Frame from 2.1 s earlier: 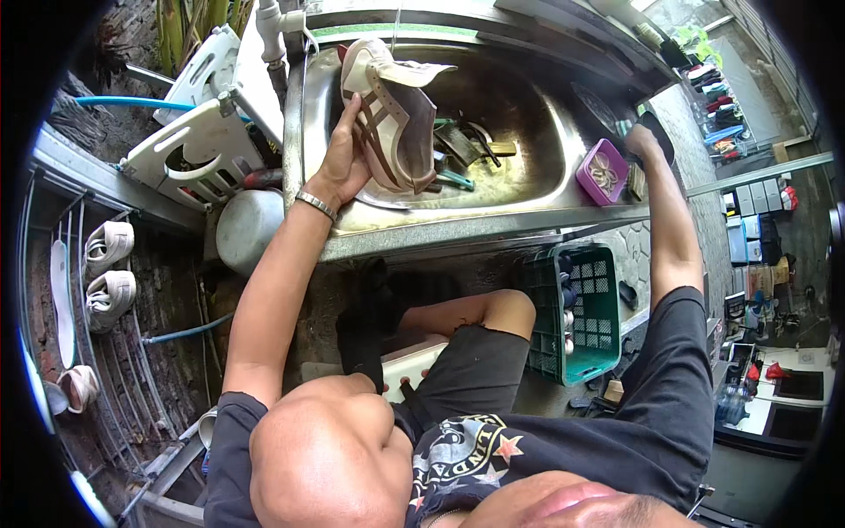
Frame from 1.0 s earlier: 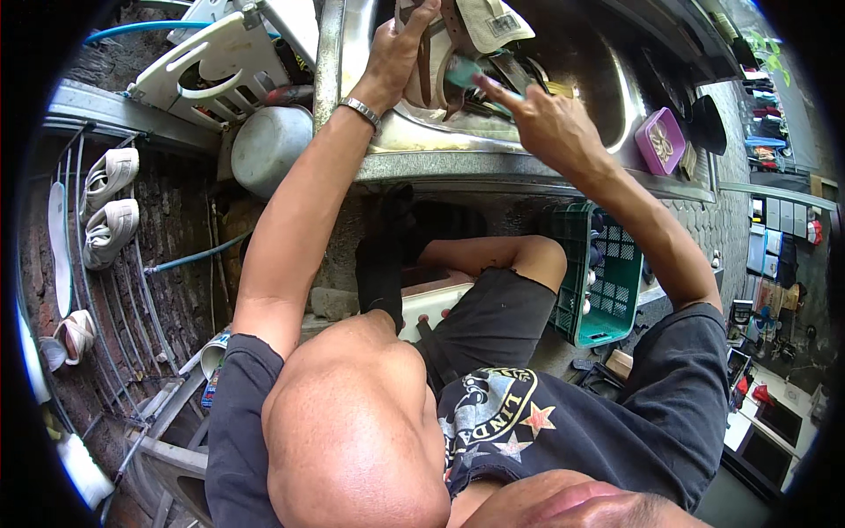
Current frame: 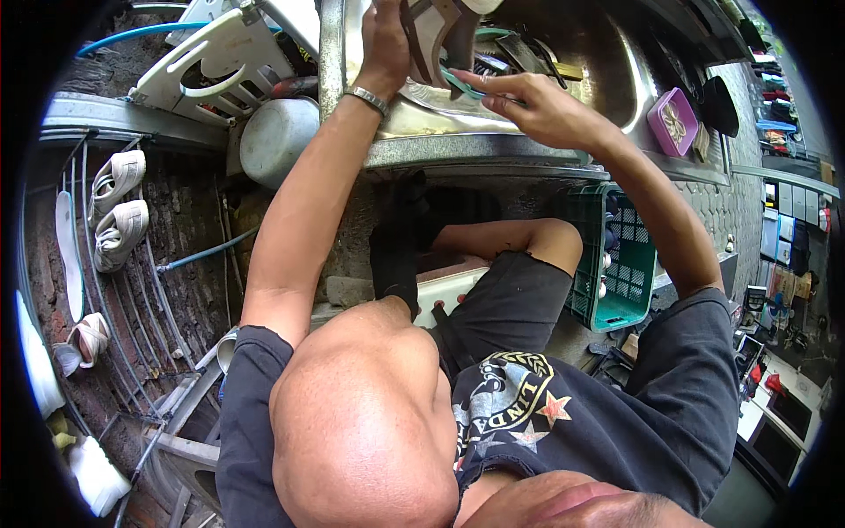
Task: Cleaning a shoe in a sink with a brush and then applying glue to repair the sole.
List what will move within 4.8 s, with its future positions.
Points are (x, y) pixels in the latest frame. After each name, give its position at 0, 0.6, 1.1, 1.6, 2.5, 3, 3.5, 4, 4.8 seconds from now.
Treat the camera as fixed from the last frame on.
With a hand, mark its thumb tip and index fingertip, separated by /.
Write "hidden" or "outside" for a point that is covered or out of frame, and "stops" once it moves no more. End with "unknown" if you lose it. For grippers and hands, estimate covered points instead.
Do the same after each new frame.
cream sneaker with brown stripes: (438, 32) (459, 40) (454, 37) (441, 32) (428, 26) (419, 14) (409, 16) (386, 1) (393, 16)
teal long-handled brush with white bristles: (467, 86) (476, 91) (471, 92) (465, 94) (662, 35) (679, 63) (437, 69) (389, 56) (394, 15)
right hand: (489, 93)/(458, 68) (499, 94)/(467, 72) (536, 28)/(492, 3) (492, 84)/(462, 55) (670, 51)/(654, 27) (689, 75)/(687, 68) (485, 90)/(463, 69) (424, 65)/(403, 46) (429, 40)/(407, 14)

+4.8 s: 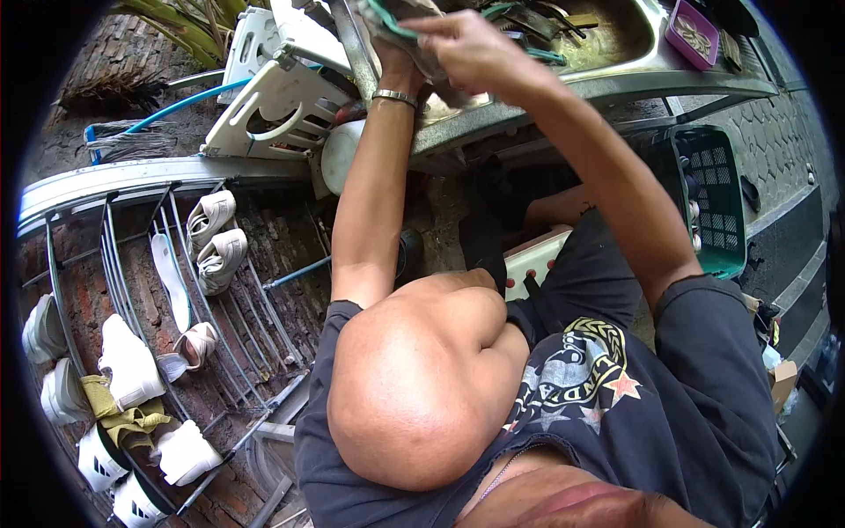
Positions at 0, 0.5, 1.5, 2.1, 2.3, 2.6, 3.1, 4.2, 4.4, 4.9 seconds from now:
cream sneaker with brown stripes: (403, 26) (417, 35) (411, 38) (423, 30) (433, 26) (407, 10) (397, 9) outside outside outside
teal long-handled brush with white bristles: (396, 26) (428, 60) (413, 46) (446, 76) (504, 49) (540, 55) stops
left hand: (351, 23)/(404, 1) (352, 14)/outside (357, 12)/outside (357, 7)/outside (356, 10)/outside (353, 19)/(368, 1) (357, 25)/(365, 12) outside outside outside
right hand: (431, 36)/(406, 22) (454, 61)/(429, 50) (443, 65)/(422, 51) (486, 88)/(462, 79) (550, 69)/(526, 56) outside outside outside stops

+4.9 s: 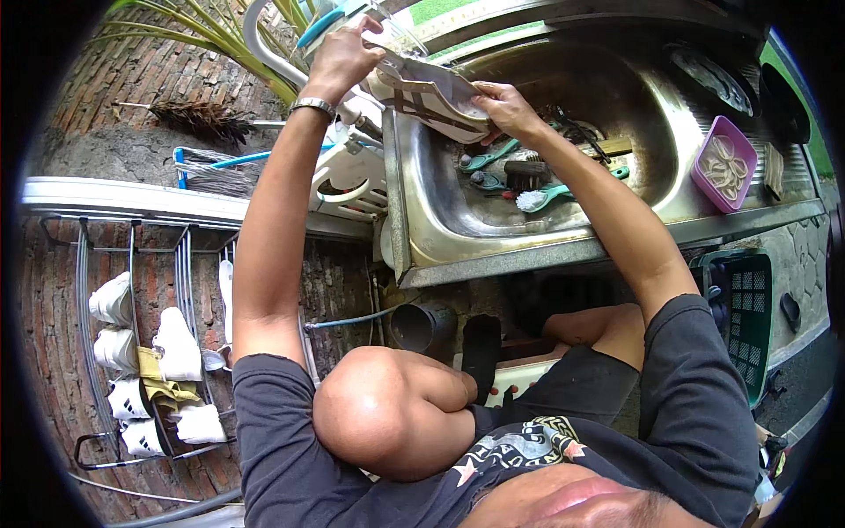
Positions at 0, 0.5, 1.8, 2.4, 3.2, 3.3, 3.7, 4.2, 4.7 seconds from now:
cream sneaker with brown stripes: (425, 95) (435, 75) (379, 66) (395, 65) (378, 71) (383, 73) (397, 83) (414, 69) (384, 64)
left hand: (385, 55)/(381, 35) (395, 45)/(352, 25) (372, 81)/(351, 56) (348, 84)/(340, 82) (327, 90)/(319, 86) (345, 84)/(332, 76) (378, 97)/(357, 71) (364, 84)/(357, 83) (334, 81)/(330, 79)
right hand: (473, 96)/(460, 90) (492, 85)/(478, 72) (523, 58)/(519, 58) (531, 62)/(519, 61) (522, 65)/(506, 66) (525, 64)/(508, 66) (532, 62)/(515, 63) (534, 66)/(516, 68) (527, 67)/(507, 73)

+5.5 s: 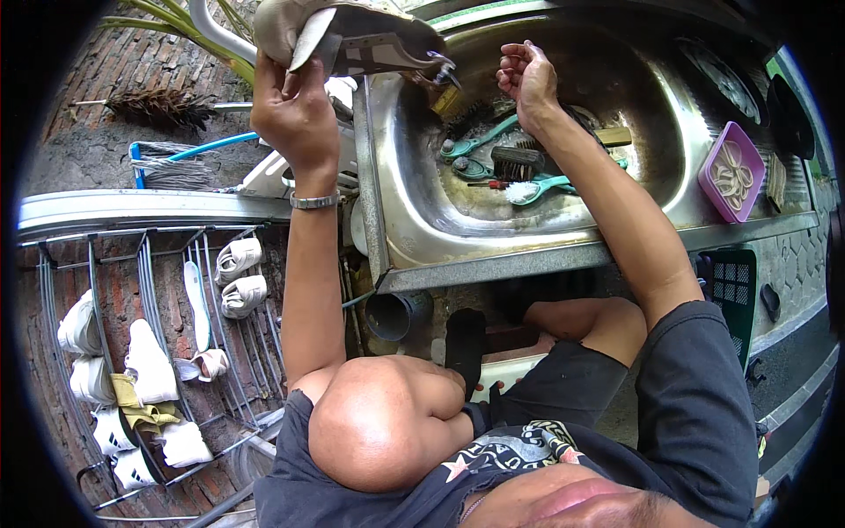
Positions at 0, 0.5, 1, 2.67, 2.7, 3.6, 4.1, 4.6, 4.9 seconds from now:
cream sneaker with brown stripes: (354, 40) (362, 32) (366, 32) (418, 69) (415, 67) (426, 52) (421, 52) (419, 69) (424, 73)
left hand: (316, 50)/(287, 33) (301, 55)/(293, 52) (306, 48)/(292, 42) (322, 72)/(367, 79) (329, 75)/(370, 83) (301, 91)/(318, 80) (373, 78)/(366, 74) (406, 113)/(419, 111) (415, 111)/(429, 119)
right hand: (525, 44)/(502, 50) (521, 45)/(498, 51) (500, 41)/(466, 45) (473, 57)/(461, 62) (475, 56)/(462, 61) (494, 49)/(478, 51) (480, 58)/(492, 31) (478, 64)/(479, 32) (481, 62)/(481, 32)

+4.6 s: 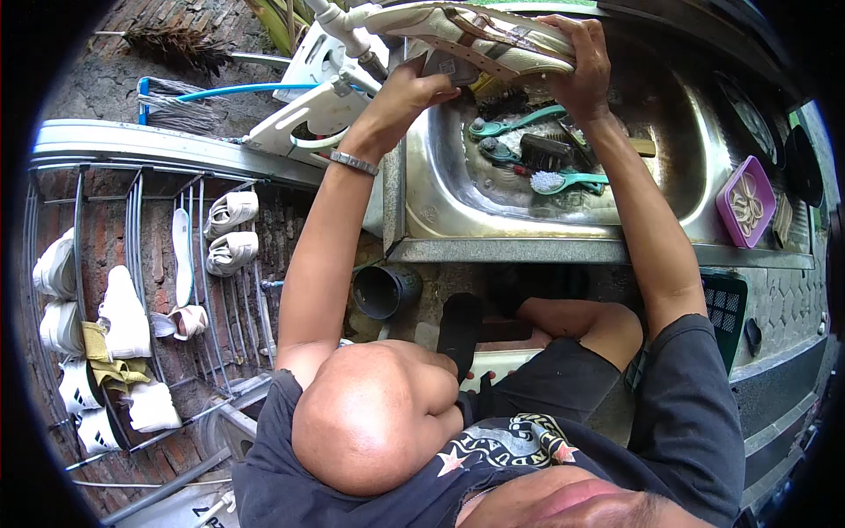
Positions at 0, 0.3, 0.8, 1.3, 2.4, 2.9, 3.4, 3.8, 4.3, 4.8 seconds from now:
cream sneaker with brown stripes: (473, 40) (477, 45) (470, 46) (487, 55) (473, 87) (485, 86) (478, 150) (478, 176) (469, 171) (466, 169)
left hand: (451, 80)/(463, 81) (462, 80)/(471, 92) (461, 80)/(458, 83) (434, 64)/(422, 48) (421, 65)/(486, 69) (440, 60)/(476, 56) (454, 88)/(450, 101) (452, 145)/(444, 148) (423, 192)/(421, 183) (418, 191)/(416, 177)
right hand: (530, 49)/(541, 19) (533, 48)/(543, 20) (533, 49)/(537, 23) (535, 59)/(513, 73) (507, 58)/(483, 65) (512, 62)/(490, 70) (519, 59)/(488, 70) (470, 133)/(451, 140) (475, 96)/(461, 104) (455, 123)/(455, 109)

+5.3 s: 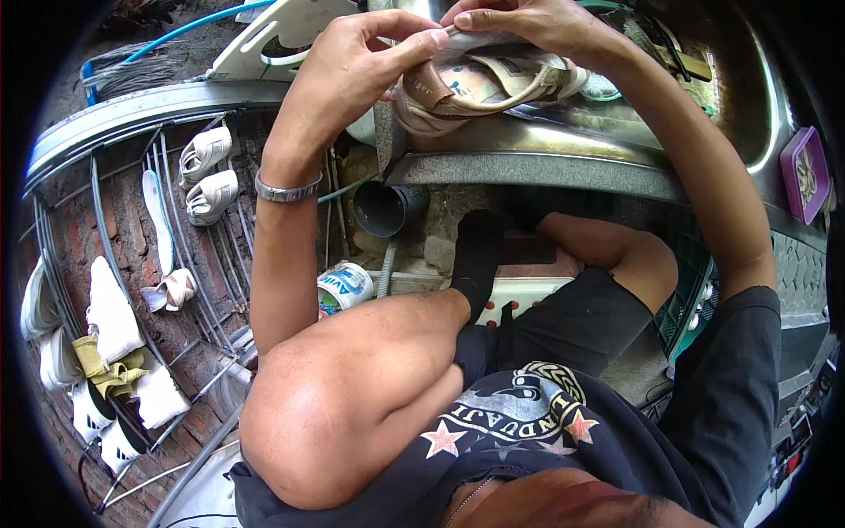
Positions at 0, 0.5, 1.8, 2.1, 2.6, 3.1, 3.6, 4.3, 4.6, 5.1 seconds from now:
cream sneaker with brown stripes: (486, 79) (490, 88) (486, 93) (490, 96) (491, 96) (490, 95) (434, 92) (455, 102) stops
left hand: (434, 62)/(419, 51) (456, 44)/(445, 47) (456, 59)/(440, 58) (453, 58)/(436, 64) (447, 63)/(440, 58) (455, 57)/(438, 59) (411, 78)/(396, 69) (443, 92)/(431, 77) stops
right hand: (459, 18)/(455, 25) (459, 15)/(455, 12) (467, 20)/(470, 21) (466, 24)/(470, 29) (463, 25)/(467, 30) (461, 30)/(468, 31) (470, 41)/(483, 38) (503, 70)/(496, 67) (492, 104)/(467, 93) (497, 115)/(484, 104)

